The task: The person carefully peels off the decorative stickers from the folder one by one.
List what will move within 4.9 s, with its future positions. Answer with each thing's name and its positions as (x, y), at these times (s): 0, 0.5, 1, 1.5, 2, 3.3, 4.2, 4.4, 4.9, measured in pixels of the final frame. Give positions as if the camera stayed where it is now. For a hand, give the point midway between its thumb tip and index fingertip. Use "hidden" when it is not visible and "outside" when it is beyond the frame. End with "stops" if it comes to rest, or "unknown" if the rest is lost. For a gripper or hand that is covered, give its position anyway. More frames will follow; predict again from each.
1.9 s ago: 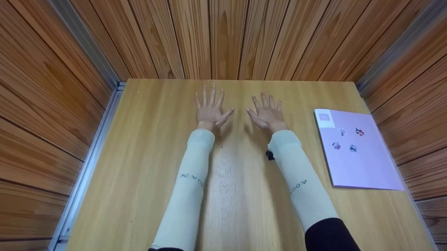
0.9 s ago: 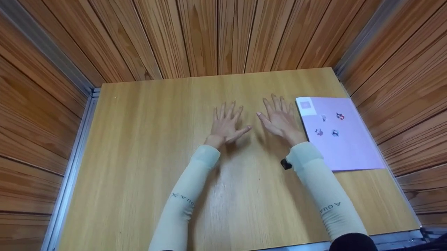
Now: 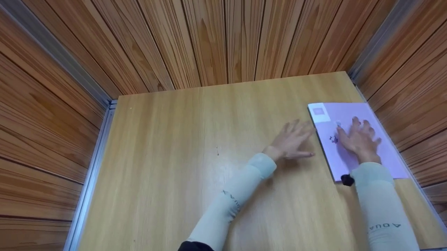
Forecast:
lilac folder: (356, 141) (356, 141) (355, 139) (346, 142) (340, 142) (303, 137) (269, 133) (264, 132) (252, 132)
left hand: (318, 141) (335, 159) (333, 166) (338, 168) unknown
right hand: (350, 122) (365, 138) (362, 138) (352, 140) (346, 142) (311, 144) (281, 143) (278, 143) (269, 144)

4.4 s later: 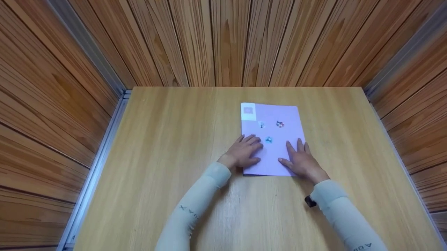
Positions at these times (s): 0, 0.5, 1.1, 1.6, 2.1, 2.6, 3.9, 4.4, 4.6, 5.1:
lilac folder: (274, 139) (263, 137) (256, 135) (253, 135) stops
red and black cartoon sticker: (280, 124) (280, 124) (280, 124) (280, 124) (280, 124) (280, 124) (280, 124) (280, 124) (280, 124) (242, 94)
right hand: (286, 151) (278, 151) (273, 150) unknown

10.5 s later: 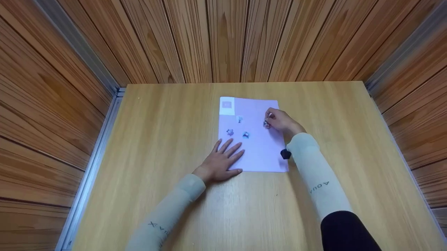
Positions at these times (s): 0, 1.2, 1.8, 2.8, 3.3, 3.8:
red and black cartoon sticker: (267, 124) (289, 128) (305, 128) (315, 128) (316, 127) hidden
right hand: (270, 120) (295, 124) (312, 125) (319, 127) (320, 124) (317, 121)

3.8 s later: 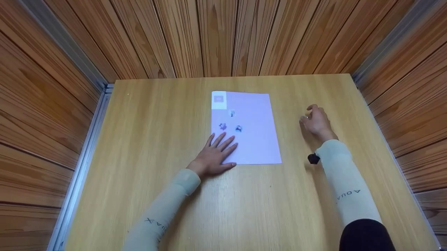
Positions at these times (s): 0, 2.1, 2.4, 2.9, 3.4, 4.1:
right hand: (308, 114) (245, 128) stops

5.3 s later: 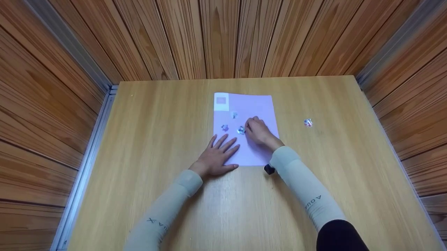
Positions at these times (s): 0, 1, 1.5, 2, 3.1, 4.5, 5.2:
blue cartoon sticker: (241, 130) (253, 131) (270, 132) (282, 132) (306, 134) stops
right hand: (249, 128) (262, 129) (278, 131) (291, 132) (314, 135) (314, 131) (308, 124)

